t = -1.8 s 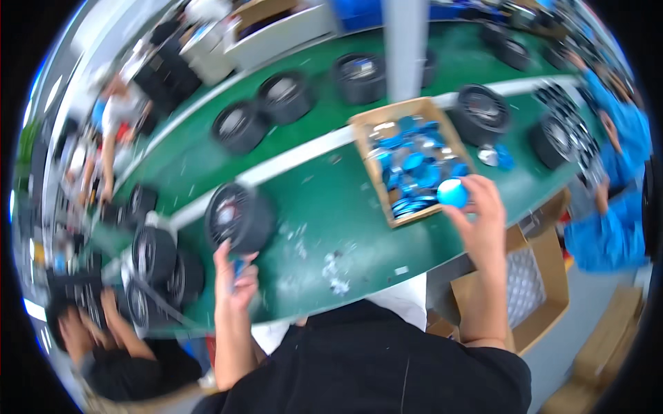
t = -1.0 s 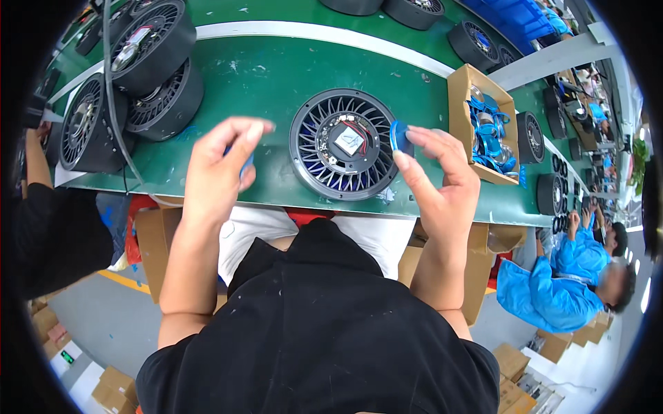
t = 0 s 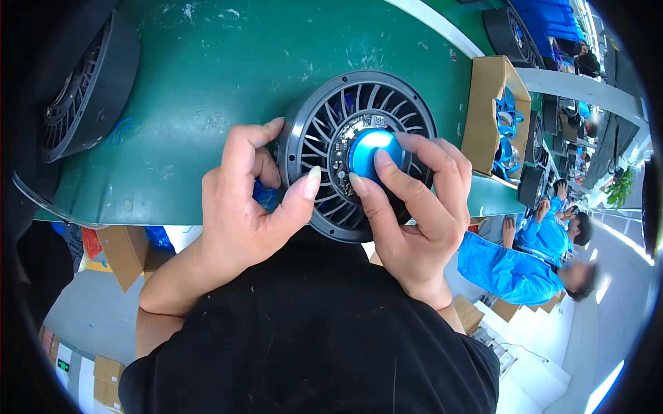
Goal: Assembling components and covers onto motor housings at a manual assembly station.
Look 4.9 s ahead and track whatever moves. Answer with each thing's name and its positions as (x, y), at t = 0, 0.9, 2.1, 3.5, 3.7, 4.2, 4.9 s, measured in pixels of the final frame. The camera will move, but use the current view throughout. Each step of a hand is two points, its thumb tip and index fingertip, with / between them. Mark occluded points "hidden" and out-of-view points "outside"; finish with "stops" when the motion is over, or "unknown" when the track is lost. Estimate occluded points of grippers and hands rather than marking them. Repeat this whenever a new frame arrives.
black round motor housing: (357, 155) (361, 153) (355, 145) outside hidden (487, 5) (487, 5)
round metal cover: (375, 155) (376, 141) (363, 138) outside outside outside hidden
round metal cover: hidden hidden hidden (504, 157) (500, 155) (502, 175) (498, 181)
crumpled blue film wad: (266, 196) (282, 130) (349, 58) outside outside outside (249, 200)
blue protective film: (375, 155) (375, 157) (408, 64) hidden hidden hidden hidden
left hand: (312, 178)/(277, 127) (306, 166)/(363, 135) (368, 67)/(360, 59) outside outside unknown
right hand: (368, 185)/(381, 160) (381, 186)/(385, 161) (381, 185)/(384, 169) (494, 159)/(500, 153) (496, 161)/(499, 160) (504, 179)/(506, 173) (496, 203)/(523, 174)

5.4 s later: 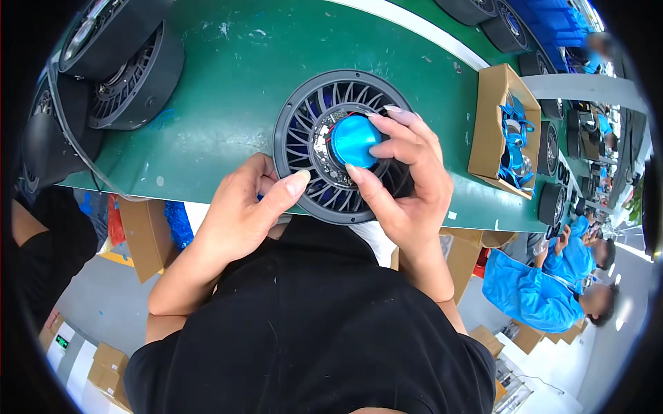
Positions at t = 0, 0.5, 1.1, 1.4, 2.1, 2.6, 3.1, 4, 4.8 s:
black round motor housing: (345, 146) (345, 147) (347, 143) (347, 143) (347, 143) (347, 143) (344, 140) (342, 65) (464, 3)
round metal cover: (356, 141) (354, 143) (354, 142) (353, 144) (353, 148) (353, 139) (349, 136) (310, 45) outside
crumpled blue film wad: (266, 193) (265, 201) hidden hidden (323, 60) (230, 75) (239, 92) (250, 112) hidden
blue protective film: (356, 141) (355, 143) (355, 141) (354, 143) (373, 137) (238, 68) hidden hidden hidden
left hand: (301, 175)/(278, 191) (313, 188)/(277, 185) (352, 124)/(364, 112) (350, 129)/(359, 119) (354, 133)/(363, 117) (258, 64)/(258, 46) (304, 132)/(283, 111) (283, 51)/(280, 70) outside
right hand: (360, 169)/(376, 145) (358, 175)/(358, 149) (365, 175)/(368, 150) (378, 184)/(372, 166) (375, 164)/(375, 145) (359, 184)/(353, 158) (355, 173)/(350, 147) (514, 134)/(523, 115) (512, 143)/(528, 128)

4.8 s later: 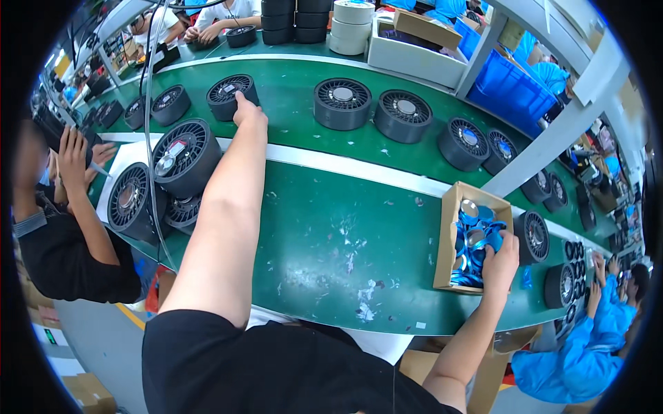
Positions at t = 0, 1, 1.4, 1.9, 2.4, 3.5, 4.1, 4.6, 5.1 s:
black round motor housing: (232, 97) (304, 277) (295, 275) (268, 263) (266, 262) (283, 264) (293, 269) (299, 271) (304, 273)
round metal cover: hidden (458, 256) (348, 273) (323, 276) (324, 278) (327, 277) (327, 277) (324, 276) (316, 272)
blue protective film: hidden (458, 256) (348, 273) (323, 276) (324, 278) (327, 277) (327, 277) (324, 276) (316, 272)
left hand: (236, 92)/(247, 103) (284, 303)/(277, 309) (290, 279)/(276, 255) (293, 281)/(279, 253) (296, 286)/(280, 254) (291, 286)/(280, 251) (290, 285)/(280, 252) (289, 282)/(275, 239) (292, 279)/(280, 240)
right hand: (491, 249)/(504, 229) (461, 269)/(470, 241) (348, 296)/(357, 256) (326, 297)/(322, 270) (324, 296)/(324, 273) (321, 296)/(336, 262) (319, 295)/(336, 262) (321, 297)/(333, 261) (324, 291)/(315, 271)

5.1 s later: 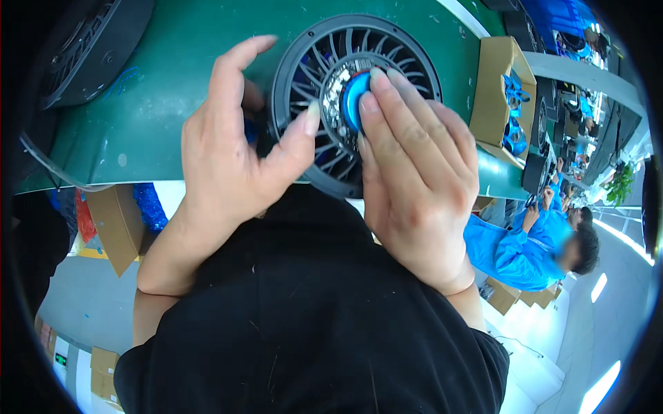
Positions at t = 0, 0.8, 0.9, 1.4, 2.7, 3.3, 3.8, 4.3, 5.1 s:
round metal cover: (366, 101) (372, 97) (373, 99) (374, 102) (379, 100) (377, 99) (379, 102) (375, 100) (367, 95)
crumpled blue film wad: (250, 131) (256, 51) (258, 35) (315, 1) outside (240, 92) (247, 98) (251, 93) (253, 86)
blue protective film: (366, 101) (371, 95) (371, 97) (368, 99) (342, 3) hidden hidden hidden hidden
left hand: (309, 117)/(276, 41) (296, 96)/(359, 84) (300, 99)/(353, 84) (322, 128)/(364, 88) outside/(309, 1) (296, 73)/(266, 51) (303, 84)/(279, 54) (308, 78)/(281, 49) (308, 66)/(282, 42)
right hand: (379, 139)/(371, 100) (380, 164)/(377, 135) (388, 146)/(392, 135) (390, 148)/(396, 140) (364, 148)/(385, 110) (367, 130)/(387, 83) (370, 134)/(390, 98) (371, 133)/(387, 95) (361, 142)/(360, 94)

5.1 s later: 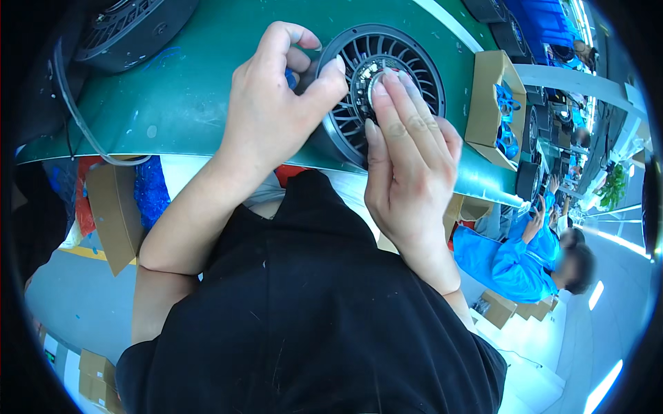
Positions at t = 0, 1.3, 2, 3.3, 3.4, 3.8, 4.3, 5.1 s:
black round motor housing: (375, 98) (367, 94) outside (490, 4) stops
round metal cover: (390, 91) (358, 102) outside outside hidden hidden hidden hidden
round metal cover: hidden hidden hidden (475, 90) (440, 63) (420, 85) (411, 207) (392, 84)
round metal cover: hidden hidden hidden (477, 93) (440, 73) (425, 70) (390, 162) (257, 44)
crumpled blue film wad: (290, 79) hidden outside (244, 77) (265, 71) (276, 69) hidden hidden
blue protective film: hidden hidden hidden (470, 87) (441, 59) (420, 85) (412, 214) (392, 84)
left hand: (340, 66)/(317, 45) (298, 93)/(293, 74) unknown
right hand: (380, 133)/(382, 92) (419, 141)/(443, 84) outside (495, 96)/(495, 84) (464, 84)/(469, 67) (434, 99)/(446, 83) (426, 195)/(442, 179) (395, 114)/(407, 91)

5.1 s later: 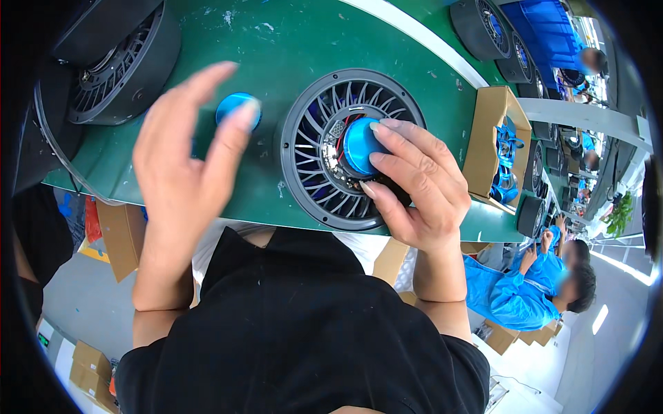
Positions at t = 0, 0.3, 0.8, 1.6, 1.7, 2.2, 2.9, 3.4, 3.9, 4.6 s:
black round motor housing: (352, 149) (352, 149) (352, 149) (352, 149) (352, 149) (352, 149) (352, 149) (352, 149) (348, 148) (370, 130)
round metal cover: (366, 146) (363, 151) (361, 149) (360, 147) (361, 148) (363, 145) (370, 149) (357, 148) (356, 146) (351, 171)
blue protective film: (366, 146) (363, 151) (361, 149) (360, 147) (361, 148) (363, 145) (380, 141) hidden hidden hidden
left hand: (244, 109)/(230, 77) (310, 145)/(331, 102) (303, 139)/(334, 102) (292, 139)/(345, 133) (293, 138)/(347, 132) (299, 135)/(346, 130) (354, 136)/(351, 129) (270, 76)/(258, 80) (306, 135)/(280, 106) (283, 173)/(287, 123)
right hand: (370, 176)/(380, 155) (371, 180)/(373, 158) (376, 177)/(369, 157) (382, 176)/(370, 156) (381, 176)/(370, 157) (389, 190)/(376, 164) (375, 175)/(379, 159) (369, 185)/(367, 167) (366, 177)/(365, 154) (396, 188)/(462, 129)

